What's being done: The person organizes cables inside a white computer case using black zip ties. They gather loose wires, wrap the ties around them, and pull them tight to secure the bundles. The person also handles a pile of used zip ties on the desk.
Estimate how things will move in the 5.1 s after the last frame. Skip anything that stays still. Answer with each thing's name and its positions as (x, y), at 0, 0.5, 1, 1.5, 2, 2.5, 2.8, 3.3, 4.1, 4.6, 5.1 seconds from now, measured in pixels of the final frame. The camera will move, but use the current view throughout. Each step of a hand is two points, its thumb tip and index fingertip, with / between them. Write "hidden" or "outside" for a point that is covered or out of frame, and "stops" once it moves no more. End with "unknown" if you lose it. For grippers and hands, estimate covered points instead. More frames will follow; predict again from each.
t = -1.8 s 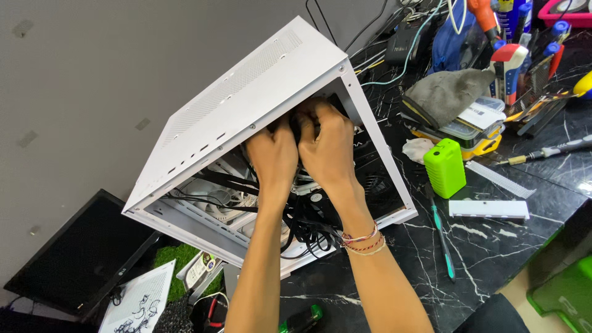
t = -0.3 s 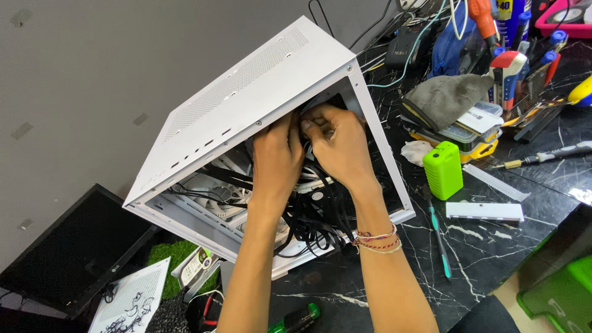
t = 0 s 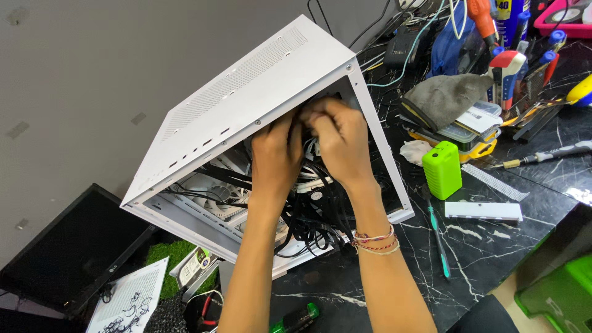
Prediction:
black power cable bundle: (310, 222) (311, 222) (312, 223) (315, 223) (320, 221) (312, 233) (312, 223) (295, 217) (273, 226) (266, 222) (267, 208)
left hand: (294, 121)/(299, 103) (287, 118)/(290, 105) (291, 119)/(287, 117) (304, 125)/(299, 105) (297, 121)/(294, 106) (282, 191)/(267, 164) (305, 197)/(305, 187) (306, 204)/(310, 202) (270, 199)/(270, 183) (262, 193)/(264, 184) (277, 189)/(272, 180)
right hand: (311, 114)/(299, 119) (311, 108)/(304, 101) (312, 107)/(310, 103) (312, 108)/(314, 110) (313, 114)/(305, 115) (322, 138)/(308, 127) (327, 187)/(326, 178) (307, 217)/(313, 198) (295, 198)/(288, 168) (284, 181)/(275, 159) (263, 156)/(270, 156)

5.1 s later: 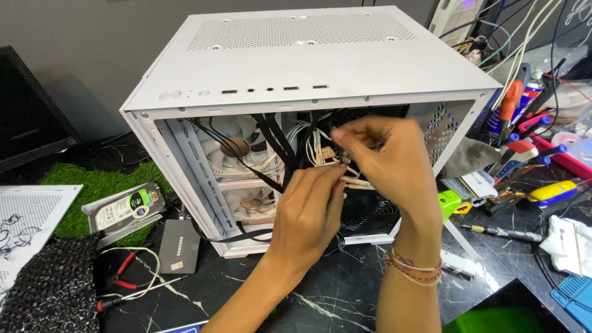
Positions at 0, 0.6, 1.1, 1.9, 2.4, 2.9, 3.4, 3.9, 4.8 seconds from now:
black power cable bundle: (337, 199) (329, 195) (316, 204) (315, 211) (312, 209) (313, 217) (327, 224) (358, 236) (328, 212)
left hand: (340, 179)/(343, 168) (331, 183)/(339, 185) (315, 171)/(315, 176) (316, 189)/(317, 186) (289, 199)/(284, 191) (285, 207)/(273, 216) (264, 220)/(262, 214) (375, 296)/(371, 244) (342, 241)/(333, 244)
right hand: (334, 134)/(335, 137) (325, 133)/(332, 123) (310, 147)/(320, 137) (316, 153)/(311, 142) (324, 169)/(316, 167) (324, 170)/(314, 177) (352, 170)/(341, 176) (341, 167)/(322, 159) (340, 194)/(332, 199)

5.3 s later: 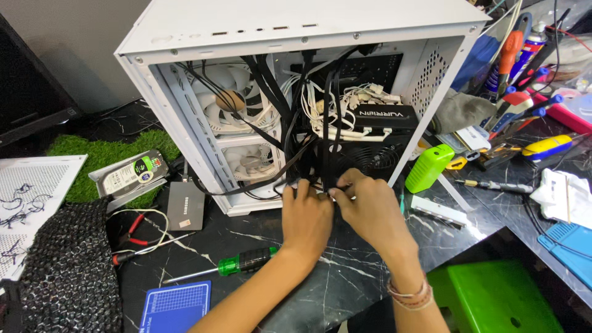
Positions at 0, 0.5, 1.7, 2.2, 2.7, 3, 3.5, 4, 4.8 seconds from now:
black power cable bundle: (324, 180) (307, 178) (303, 190) (310, 183) (308, 185) (301, 189) stops
left hand: (329, 206)/(321, 203) (300, 193)/(284, 206) (288, 194)/(285, 184) (278, 183)/(290, 179) (264, 173)/(283, 179) (274, 187)/(297, 183) (270, 171)/(286, 177) (281, 199)/(282, 195) (286, 190)/(281, 194)
right hand: (337, 193)/(339, 186) (317, 186)/(319, 182) (324, 193)/(315, 218) (351, 192)/(353, 226) (370, 189)/(357, 222) (319, 193)/(309, 213) (315, 199)/(305, 201) (313, 187)/(305, 186) (316, 194)/(323, 202)

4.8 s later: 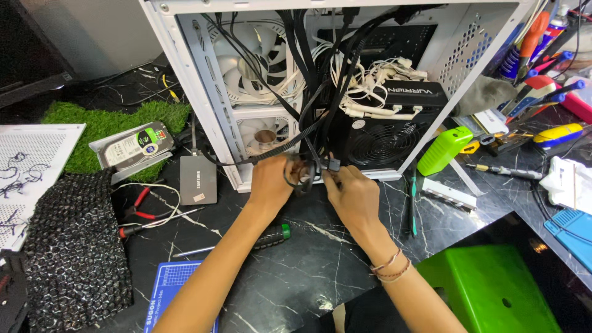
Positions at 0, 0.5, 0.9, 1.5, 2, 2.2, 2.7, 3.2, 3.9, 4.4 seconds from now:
black power cable bundle: (311, 168) (314, 167) (312, 168) (316, 167) (321, 166) (327, 169) (334, 171) (331, 172) stops
left hand: (297, 169)/(290, 172) (304, 170)/(301, 178) (291, 178)/(295, 168) (291, 171)/(304, 163) (318, 184)/(310, 161) (315, 174)/(326, 168) (318, 181)/(319, 164) (323, 168)/(323, 179) (322, 172)/(325, 177) (312, 160)/(320, 173)
right hand: (328, 174)/(335, 182) (333, 173)/(334, 186) (329, 177)/(332, 189) (345, 178)/(345, 180) (332, 175)/(342, 170) (340, 175)/(345, 168) (355, 174)/(356, 180) (357, 177)/(353, 187) (360, 183)/(349, 195) (366, 177)/(353, 195)

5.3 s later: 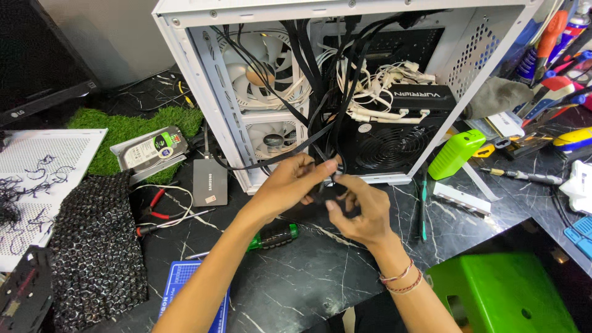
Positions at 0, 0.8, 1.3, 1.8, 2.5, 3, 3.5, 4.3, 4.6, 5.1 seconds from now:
black power cable bundle: (331, 176) (328, 171) (329, 171) (333, 173) (339, 166) (334, 173) (339, 175) (330, 181) (328, 182) (339, 166)
left hand: (333, 164)/(319, 179) (324, 187)/(325, 165) (303, 166)/(319, 160) (323, 181)/(325, 169) (340, 164)/(328, 156) (321, 169)/(328, 161) (338, 160)/(343, 159) (337, 160)/(337, 162) (322, 152)/(338, 167) (328, 162)/(343, 155)
right hand: (328, 200)/(336, 178) (337, 188)/(333, 182) (346, 185)/(342, 177) (355, 183)/(348, 193) (354, 170)/(345, 178) (345, 175)/(346, 171) (345, 187)/(364, 161) (324, 221)/(317, 205) (322, 203)/(323, 186) (356, 152)/(357, 160)

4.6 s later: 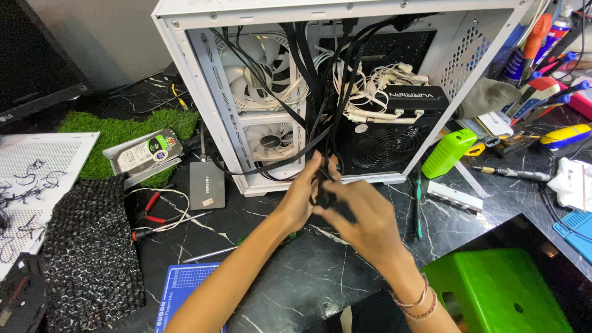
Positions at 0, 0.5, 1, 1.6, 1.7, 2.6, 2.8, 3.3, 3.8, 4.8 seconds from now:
black power cable bundle: (326, 182) (336, 167) (330, 162) (330, 161) (330, 157) (332, 154) (329, 154) (328, 156) (334, 155) (336, 165)
left hand: (318, 153)/(334, 168) (324, 163)/(339, 156) (340, 170)/(334, 149) (347, 175)/(342, 158) (345, 168)/(341, 157) (335, 171)/(323, 180) (334, 170)/(329, 177) (337, 172)/(340, 169) (335, 160)/(341, 164) (336, 176)/(328, 158)
right hand: (320, 203)/(321, 187) (352, 152)/(353, 161) (343, 152)/(348, 161) (340, 158)/(348, 148) (336, 150)/(345, 143) (346, 160)/(348, 148) (338, 161)/(337, 143) (341, 162)/(344, 159) (346, 171)/(337, 173) (353, 174)/(341, 184)

